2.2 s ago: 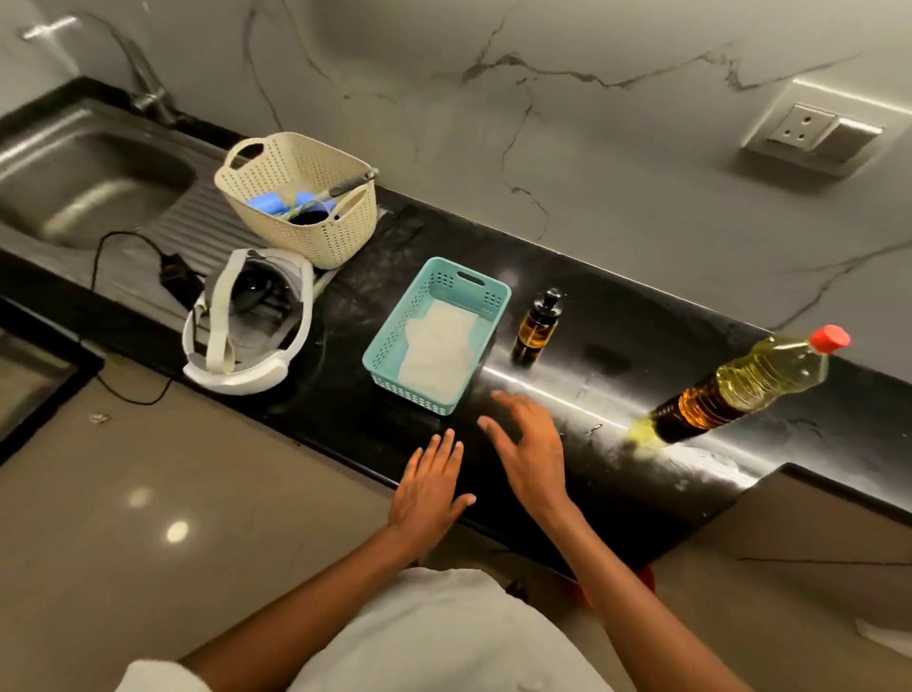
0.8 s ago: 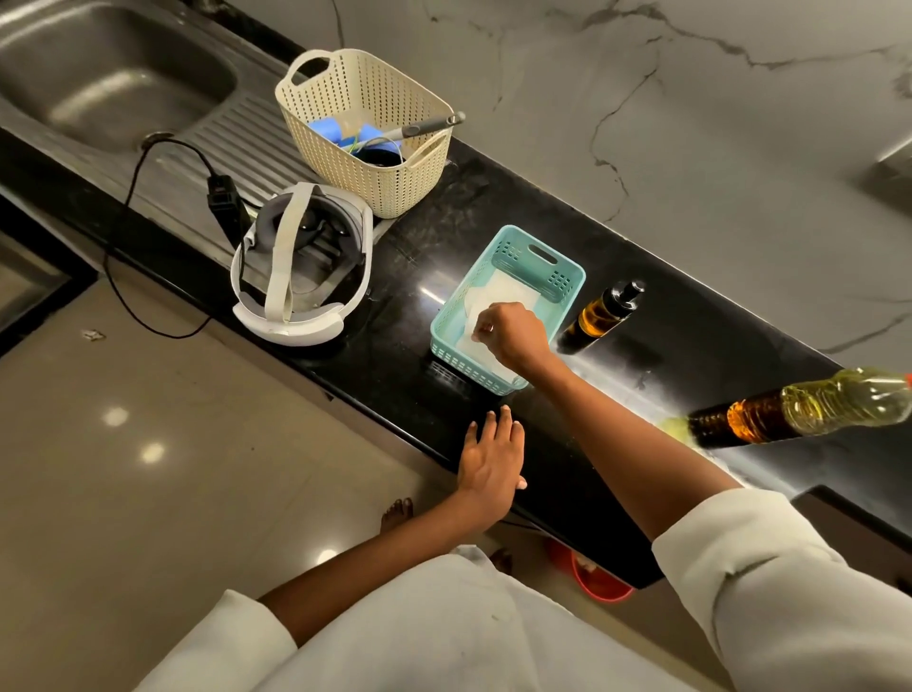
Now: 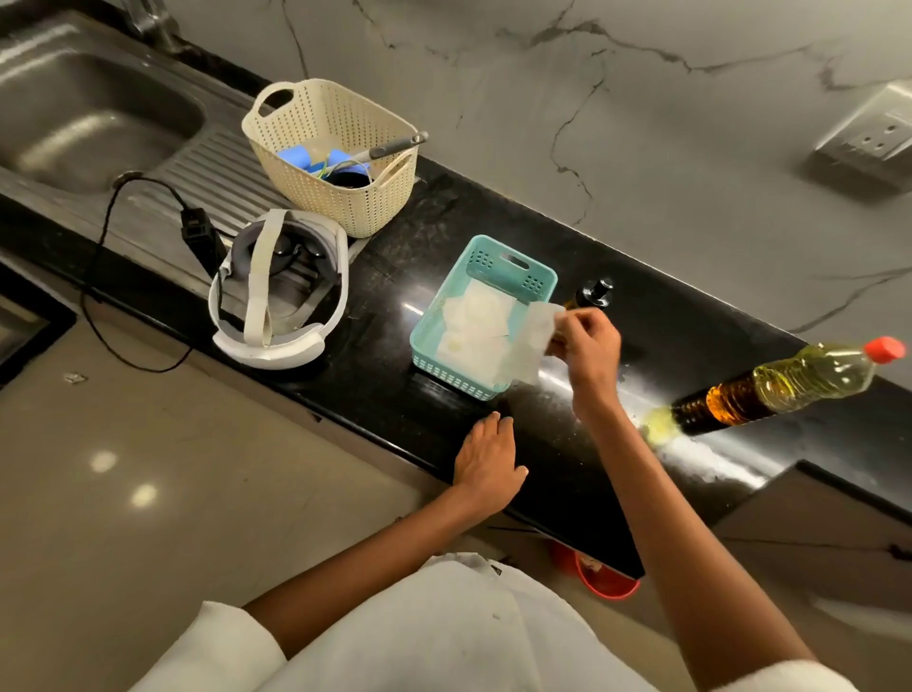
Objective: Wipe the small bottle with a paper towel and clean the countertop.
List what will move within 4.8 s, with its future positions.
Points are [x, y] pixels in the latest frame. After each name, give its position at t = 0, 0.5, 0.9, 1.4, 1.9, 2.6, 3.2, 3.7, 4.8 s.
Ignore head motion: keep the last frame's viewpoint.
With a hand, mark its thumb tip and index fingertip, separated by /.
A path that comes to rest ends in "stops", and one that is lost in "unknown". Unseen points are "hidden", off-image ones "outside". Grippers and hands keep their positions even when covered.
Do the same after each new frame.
white paper towel: [530, 342] [670, 337] [636, 319] [627, 287] [622, 302] [603, 318] [623, 316] [613, 303] [618, 324]
small dark bottle with orange label: [593, 297] [597, 304] [592, 309] [591, 298] [589, 295] [588, 306] [586, 313] stops
left hand: [525, 465]/[509, 410] [602, 329]/[585, 283] [614, 313]/[601, 268] [604, 309]/[611, 289] [608, 287]/[602, 284] [604, 319]/[598, 286] [597, 323]/[594, 294] [597, 335]/[581, 293] [590, 321]/[580, 313]
right hand: [560, 320]/[558, 324] [686, 338]/[682, 338] [647, 304]/[648, 317] [628, 302]/[633, 285] [600, 310]/[614, 293] [616, 316]/[596, 316] [626, 301]/[594, 299] [630, 302]/[599, 300] [619, 306]/[608, 305]

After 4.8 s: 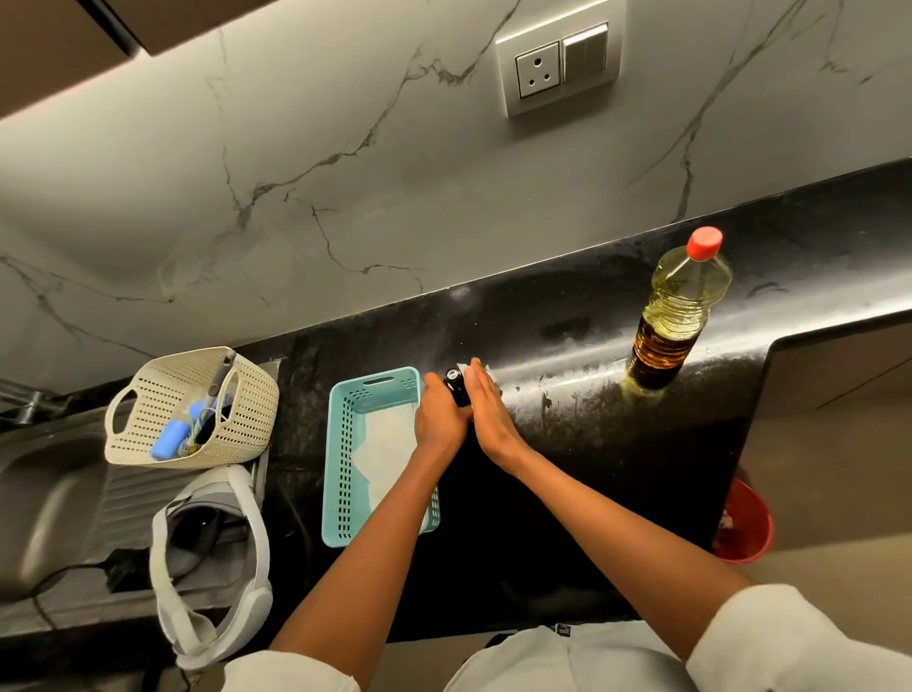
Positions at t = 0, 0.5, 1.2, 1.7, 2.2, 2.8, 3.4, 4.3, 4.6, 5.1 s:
white paper towel: [489, 377] [473, 417] [479, 425] [482, 403] [478, 411] [485, 409] [530, 421] [584, 410] [605, 406] [511, 422]
left hand: [465, 391]/[450, 393] [471, 403]/[449, 388] [490, 407]/[461, 392] [488, 392]/[457, 370] [488, 393]/[457, 371] [483, 393]/[449, 368] [487, 393]/[453, 372] [503, 442]/[467, 413] [505, 494]/[484, 454] [487, 512]/[468, 474]
right hand: [468, 371]/[474, 361] [473, 381]/[476, 374] [482, 364]/[461, 387] [491, 375]/[460, 381] [491, 356]/[468, 367] [483, 393]/[482, 395] [521, 405]/[533, 398] [581, 408]/[572, 384] [542, 427]/[574, 382] [495, 466]/[510, 408]

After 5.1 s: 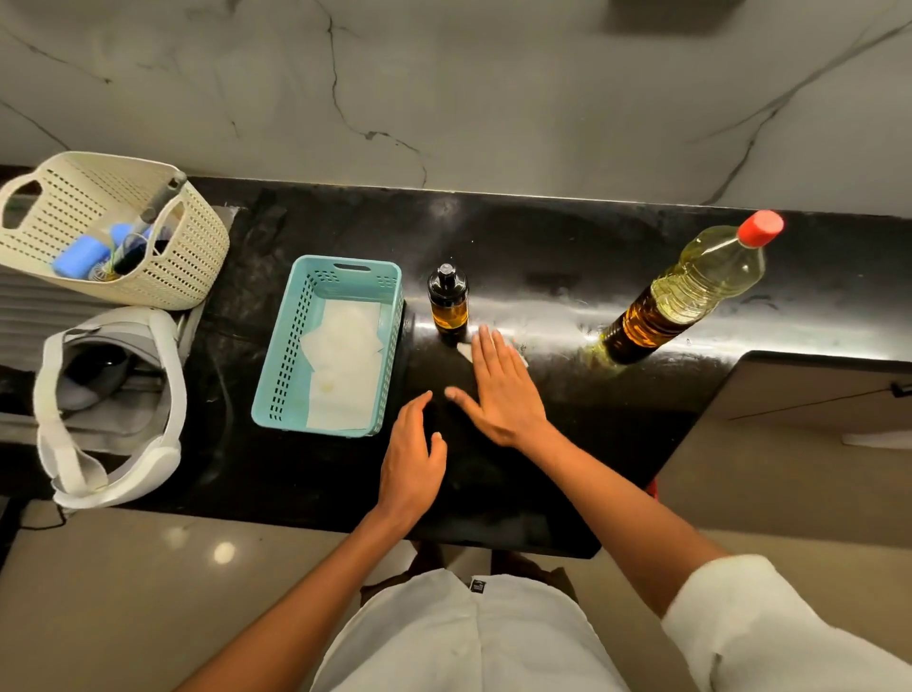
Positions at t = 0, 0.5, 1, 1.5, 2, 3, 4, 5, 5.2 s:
white paper towel: [484, 352] [490, 363] [512, 330] [577, 305] [592, 319] [547, 354] [710, 365] [615, 385] [472, 448]
left hand: [435, 432]/[426, 391] [432, 429]/[424, 389] [453, 422]/[444, 376] [456, 425]/[449, 380] [455, 417]/[448, 378] [442, 424]/[454, 378] [455, 429]/[456, 381] [424, 465]/[434, 419] [416, 466]/[429, 421]
right hand: [456, 391]/[486, 339] [457, 401]/[491, 347] [468, 370]/[502, 324] [537, 320]/[585, 294] [551, 337]/[594, 305] [512, 381]/[553, 339] [658, 371]/[712, 346] [546, 402]/[603, 376] [434, 498]/[471, 440]

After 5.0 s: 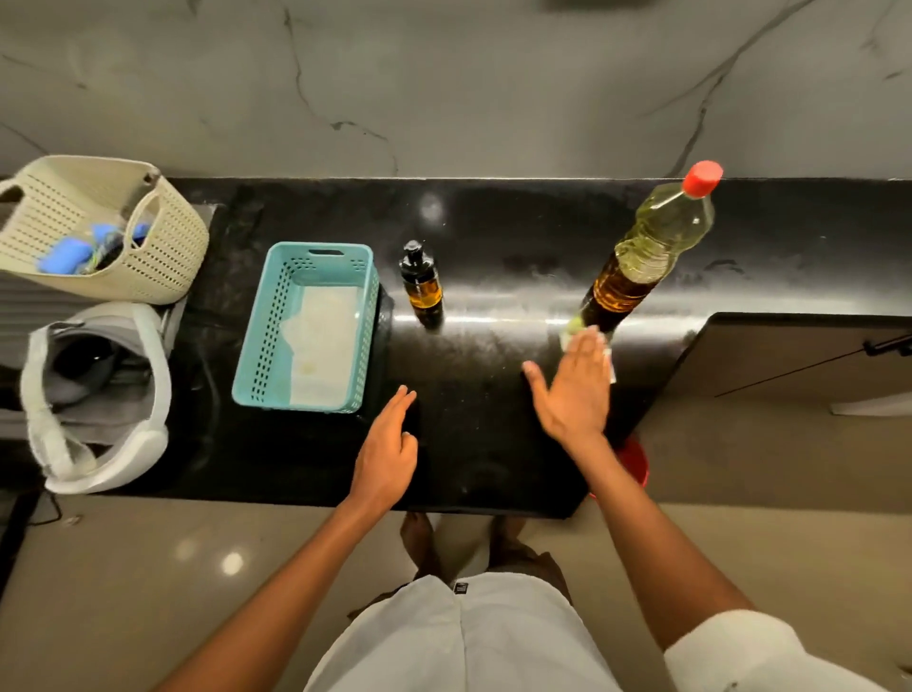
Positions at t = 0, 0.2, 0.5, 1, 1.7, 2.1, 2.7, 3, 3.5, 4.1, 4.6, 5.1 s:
white paper towel: [584, 350] [449, 417] [530, 383] [404, 424] [404, 405] [404, 363] [557, 364] [431, 455] [625, 367] [389, 444] [552, 396] [422, 409]
left hand: [403, 436]/[412, 393] [395, 438]/[407, 394] [395, 448]/[401, 408] [381, 480]/[365, 430] [382, 478]/[363, 430] [382, 478]/[364, 433] [383, 480]/[365, 436] [378, 481]/[362, 437] [376, 479]/[363, 436] [346, 472]/[349, 432] [379, 476]/[358, 436] [382, 472]/[359, 433]
right hand: [519, 370]/[574, 343] [413, 466]/[449, 411] [495, 415]/[532, 371] [379, 470]/[406, 414] [378, 445]/[399, 390] [372, 393]/[401, 346] [507, 375]/[558, 352] [399, 504]/[429, 443] [584, 384]/[635, 359] [351, 484]/[380, 427] [511, 410]/[558, 377] [398, 449]/[416, 395]

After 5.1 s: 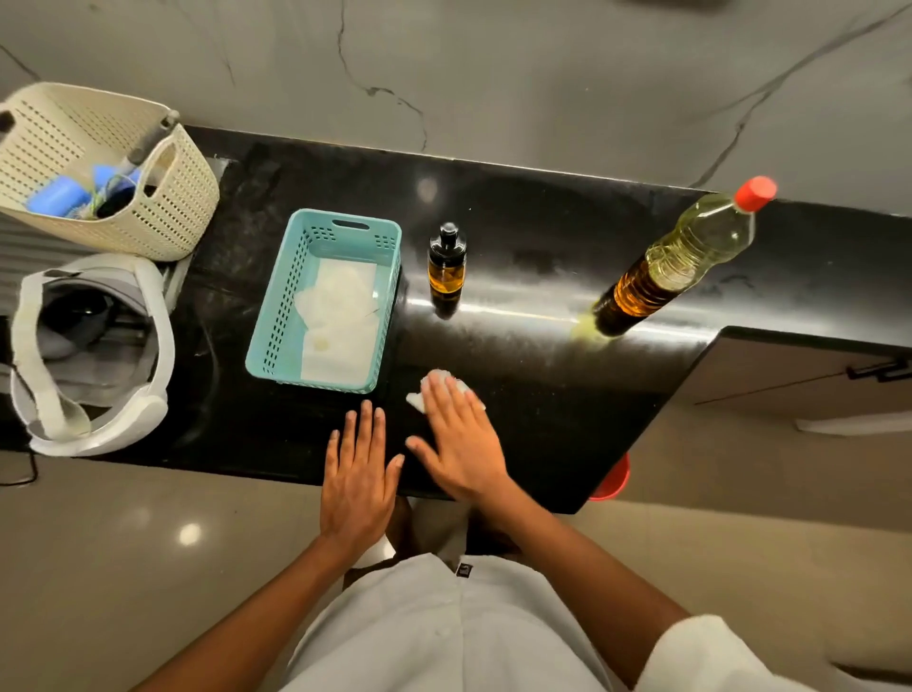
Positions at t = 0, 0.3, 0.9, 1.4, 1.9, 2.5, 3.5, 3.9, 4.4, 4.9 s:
white paper towel: [439, 397] [561, 269] [550, 378] [428, 416] [565, 440] [448, 431] [639, 457] [675, 491] [721, 535] [730, 539]
left hand: [392, 457]/[370, 416] [398, 454]/[372, 414] [409, 446]/[376, 410] [404, 447]/[375, 412] [409, 455]/[384, 413] [452, 446]/[471, 438] [628, 463]/[664, 442] [703, 498]/[731, 528] [717, 542]/[746, 552] [733, 535]/[730, 528]
right hand: [412, 436]/[433, 382] [524, 284]/[564, 258] [517, 401]/[551, 357] [403, 460]/[414, 405] [522, 465]/[559, 429] [451, 453]/[449, 445] [590, 475]/[619, 439] [673, 520]/[683, 513] [716, 554]/[726, 548] [729, 551]/[748, 525]

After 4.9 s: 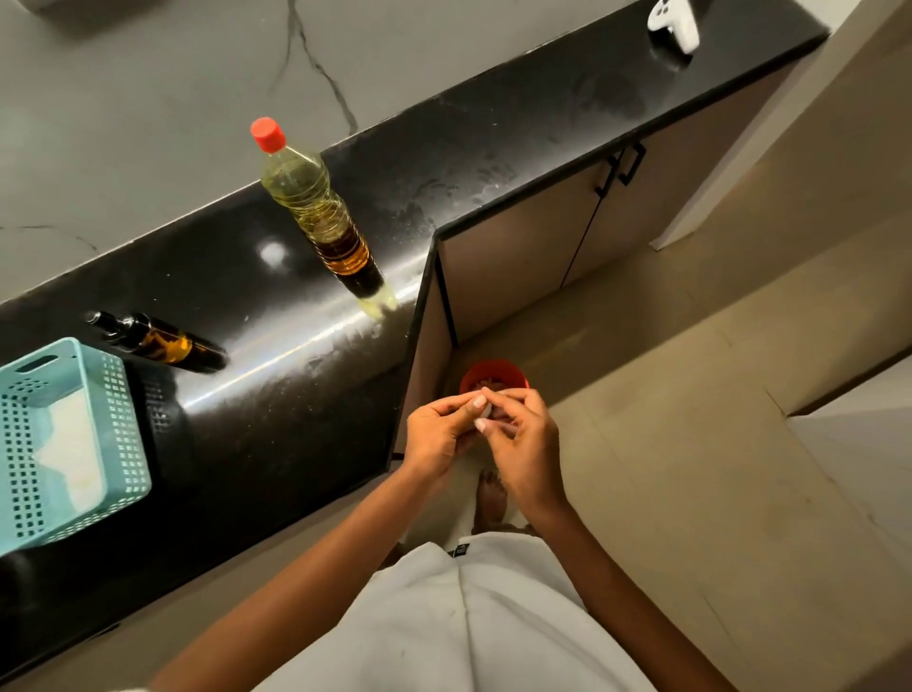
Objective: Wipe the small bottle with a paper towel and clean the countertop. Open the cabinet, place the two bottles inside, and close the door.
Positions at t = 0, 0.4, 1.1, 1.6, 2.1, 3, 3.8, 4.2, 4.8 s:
left hand: [482, 405]/[488, 399] [492, 403]/[494, 395] [447, 407]/[449, 404] [323, 390]/[333, 377] outside unknown
right hand: [484, 420]/[487, 389] [509, 399]/[502, 387] [531, 434]/[524, 432] [337, 377]/[332, 370] outside unknown

